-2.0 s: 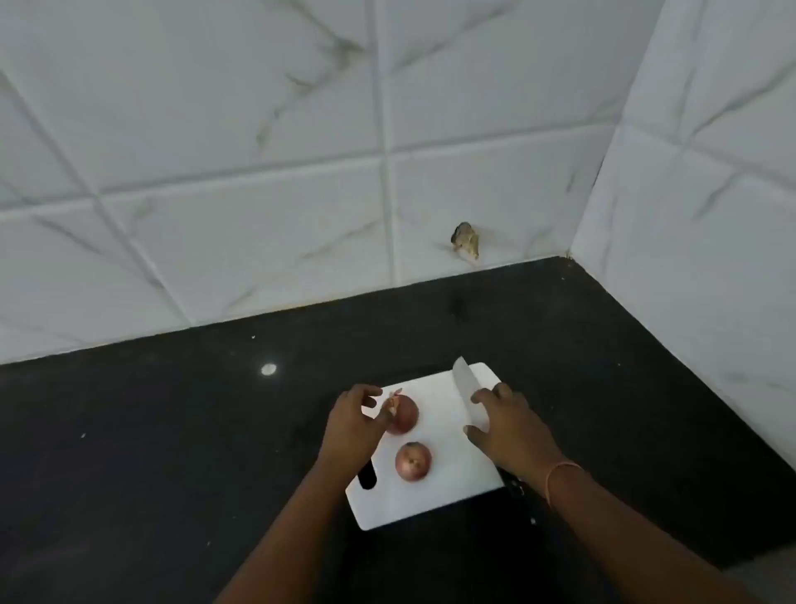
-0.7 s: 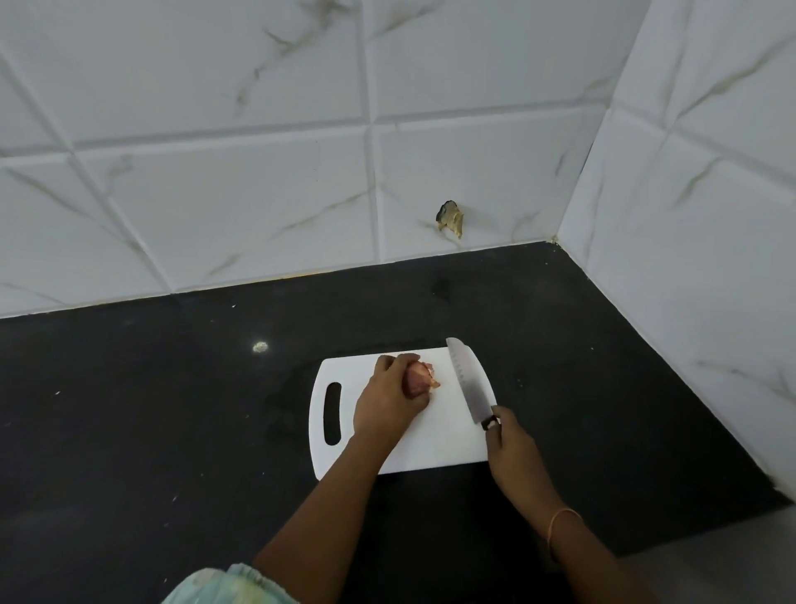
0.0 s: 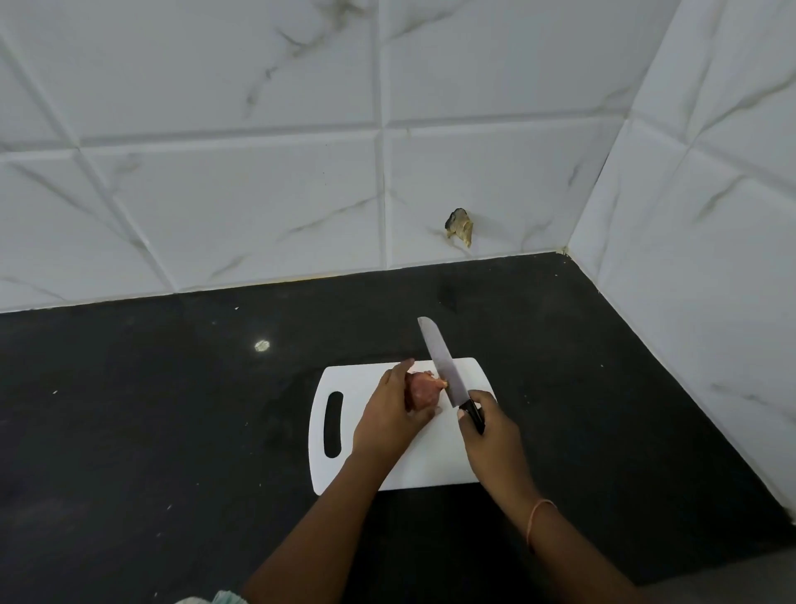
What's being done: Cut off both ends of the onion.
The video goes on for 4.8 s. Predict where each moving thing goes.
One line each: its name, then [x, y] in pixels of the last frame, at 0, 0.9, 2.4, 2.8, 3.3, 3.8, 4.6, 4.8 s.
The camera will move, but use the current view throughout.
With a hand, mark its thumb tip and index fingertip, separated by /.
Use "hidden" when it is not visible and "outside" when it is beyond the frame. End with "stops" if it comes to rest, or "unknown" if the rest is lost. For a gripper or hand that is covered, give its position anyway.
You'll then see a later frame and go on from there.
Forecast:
larger red onion: [423, 390] [421, 387] [417, 392] [409, 398] [412, 396] [416, 403] [421, 387] [424, 392]
smaller red onion: [381, 445] [381, 445] [381, 445] [381, 445] [343, 381] stops
black-handled kitchen knife: [450, 377] [454, 391] [446, 382] [411, 361] [422, 356] [422, 359] [462, 376] [455, 381]
left hand: [438, 404]/[413, 361] [435, 390]/[416, 369] [437, 398]/[418, 375] [411, 426]/[402, 375] [356, 397]/[342, 368] [369, 376]/[346, 340] [432, 387]/[421, 371] [430, 388]/[425, 377]
right hand: [462, 411]/[461, 395] [468, 427]/[467, 401] [455, 419]/[455, 420] [401, 427]/[419, 384] [403, 412]/[425, 378] [408, 421]/[429, 384] [460, 415]/[463, 401] [458, 425]/[463, 413]

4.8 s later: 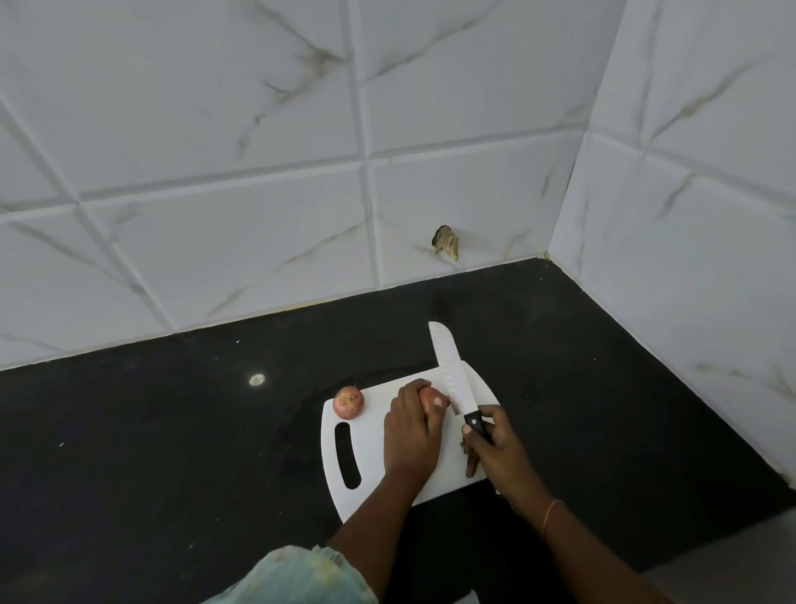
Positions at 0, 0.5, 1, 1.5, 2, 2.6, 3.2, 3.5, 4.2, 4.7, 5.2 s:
black-handled kitchen knife: [459, 387] [454, 399] [447, 394] [451, 401] [446, 396] [451, 422] [496, 385] [467, 382] [449, 394] [442, 391] [439, 386]
left hand: [436, 396]/[430, 387] [431, 391]/[427, 388] [433, 389]/[426, 389] [435, 388]/[427, 388] [432, 388]/[426, 390] [428, 387]/[423, 388] [428, 394]/[408, 372] [435, 400]/[417, 376] [433, 393]/[423, 377] [427, 390]/[419, 379] [430, 389]/[416, 382]
right hand: [467, 429]/[470, 417] [463, 419]/[473, 433] [456, 404]/[465, 414] [460, 417]/[469, 426] [457, 412]/[465, 424] [459, 440]/[468, 453] [502, 411]/[516, 428] [477, 409]/[487, 428] [455, 414]/[463, 421] [445, 411]/[453, 417] [444, 405]/[451, 413]

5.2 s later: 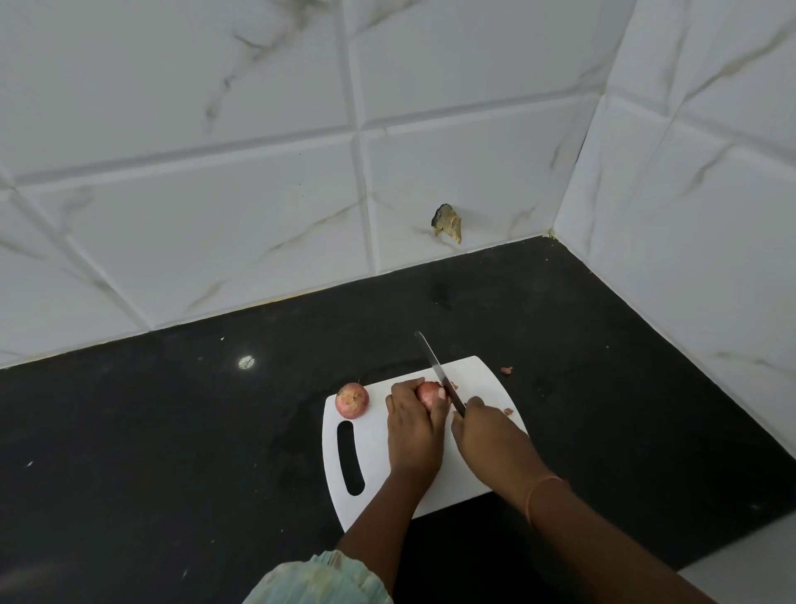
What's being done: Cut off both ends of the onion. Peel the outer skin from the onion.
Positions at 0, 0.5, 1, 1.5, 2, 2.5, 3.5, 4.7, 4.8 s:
larger red onion: [430, 396] [433, 395] [432, 394] [424, 394] [418, 388] [414, 388] [429, 396] stops
black-handled kitchen knife: [449, 386] [457, 396] [451, 399] [468, 405] [477, 404] [529, 377] [473, 358] [524, 338] [516, 336]
onion skin scraps: hidden hidden hidden [469, 401] [472, 403] [518, 384] [527, 389] [506, 384] [512, 401]
left hand: [438, 389]/[422, 381] [441, 387]/[425, 381] [438, 387]/[425, 384] [407, 390]/[408, 374] [413, 385]/[403, 369] [412, 383]/[398, 369] [434, 395]/[421, 373] [428, 392]/[428, 375] [433, 392]/[428, 373]
right hand: [455, 407]/[462, 415] [464, 421]/[472, 428] [457, 421]/[464, 429] [479, 427]/[487, 433] [490, 430]/[499, 438] [538, 407]/[549, 424] [456, 403]/[469, 404] [514, 377]/[516, 372] [493, 378]/[503, 371]

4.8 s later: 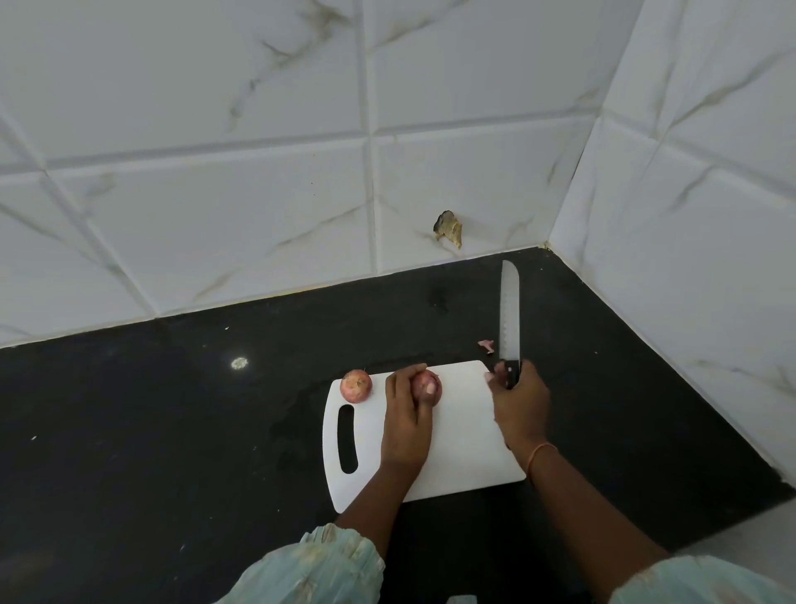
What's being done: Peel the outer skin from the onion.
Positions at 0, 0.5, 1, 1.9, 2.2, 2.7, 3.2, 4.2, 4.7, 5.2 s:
black-handled kitchen knife: [510, 336] [460, 326] [527, 332] [462, 331] [523, 331] [454, 353] [465, 346] [474, 344] [453, 337] [512, 341]
onion skin scraps: [494, 369] [494, 369] [496, 372] [520, 385] [497, 367] [516, 384] [516, 384] [516, 384] [516, 384] [493, 368]
left hand: [429, 385]/[425, 367] [443, 393]/[426, 369] [433, 388]/[420, 368] [450, 402]/[426, 371] [441, 391]/[417, 373] [407, 376]/[410, 384] [448, 393]/[417, 381] [455, 406]/[432, 373] [453, 410]/[434, 376] [451, 411]/[431, 374]
right hand: [487, 375]/[496, 369] [443, 369]/[453, 359] [498, 371]/[508, 361] [451, 370]/[456, 361] [498, 368]/[507, 361] [426, 403]/[444, 387] [452, 381]/[460, 372] [446, 386]/[462, 370] [439, 381]/[449, 368] [489, 375]/[501, 369]

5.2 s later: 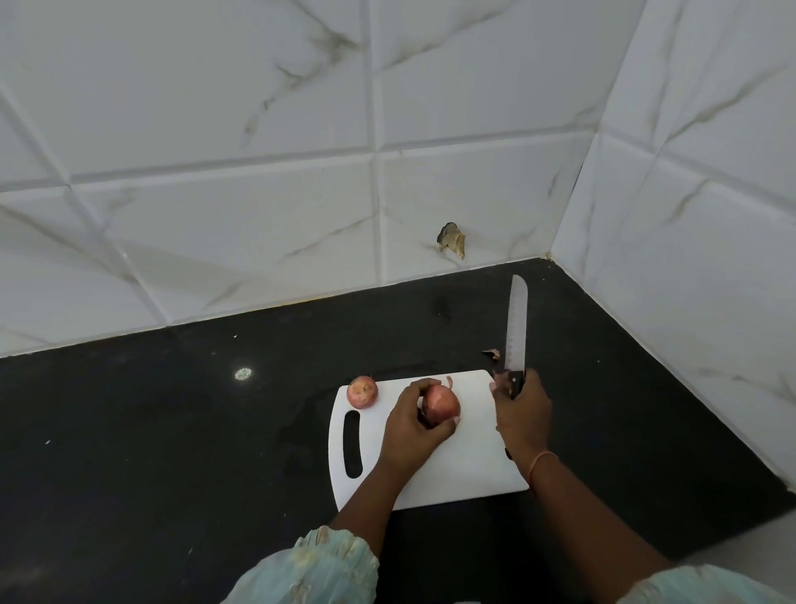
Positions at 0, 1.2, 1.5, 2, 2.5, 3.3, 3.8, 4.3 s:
larger red onion: [440, 405] [441, 406] [438, 403] [426, 390] stops
black-handled kitchen knife: [515, 349] [531, 346] [532, 357] [477, 408] [514, 383] [465, 386] [456, 385] [453, 384]
onion skin scraps: [496, 375] [503, 377] [516, 387] stops
left hand: [455, 418]/[436, 381] [454, 426]/[444, 384] [452, 422]/[450, 391] [439, 400]/[419, 371] [437, 402]/[420, 372] [441, 413]/[415, 381] [442, 409]/[419, 375] [444, 408]/[418, 369]
right hand: [493, 382]/[504, 376] [508, 372]/[517, 372] [516, 385]/[522, 388] [488, 429]/[498, 428] [518, 413]/[525, 396] [476, 406]/[476, 409] [469, 404]/[476, 417] [463, 399]/[472, 413]

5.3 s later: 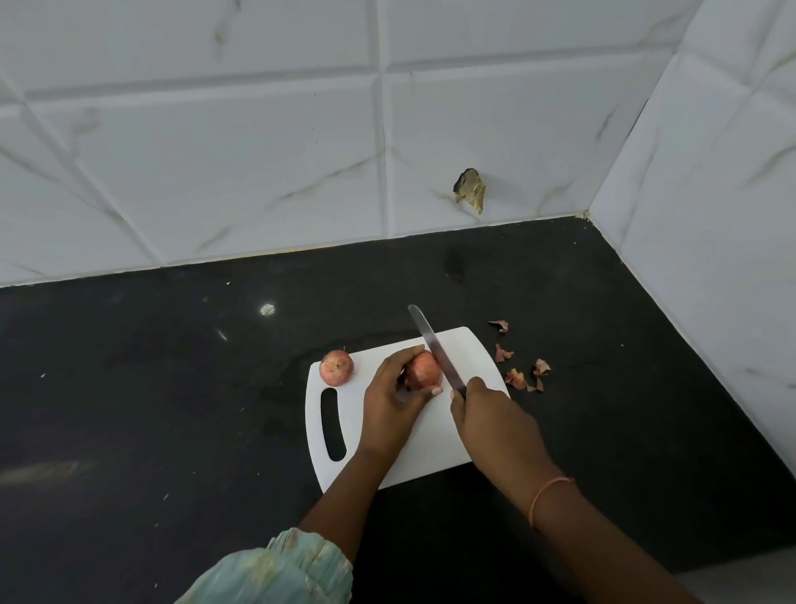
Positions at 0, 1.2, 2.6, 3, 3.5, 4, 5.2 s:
black-handled kitchen knife: [446, 364] [439, 361] [444, 366] [446, 363] [455, 369] [486, 370] [441, 362]
right hand: [456, 385]/[466, 395] [451, 390]/[459, 387] [453, 385]/[461, 394] [456, 382]/[465, 388] [462, 391]/[471, 402] [492, 390]/[500, 400] [450, 384]/[456, 394]

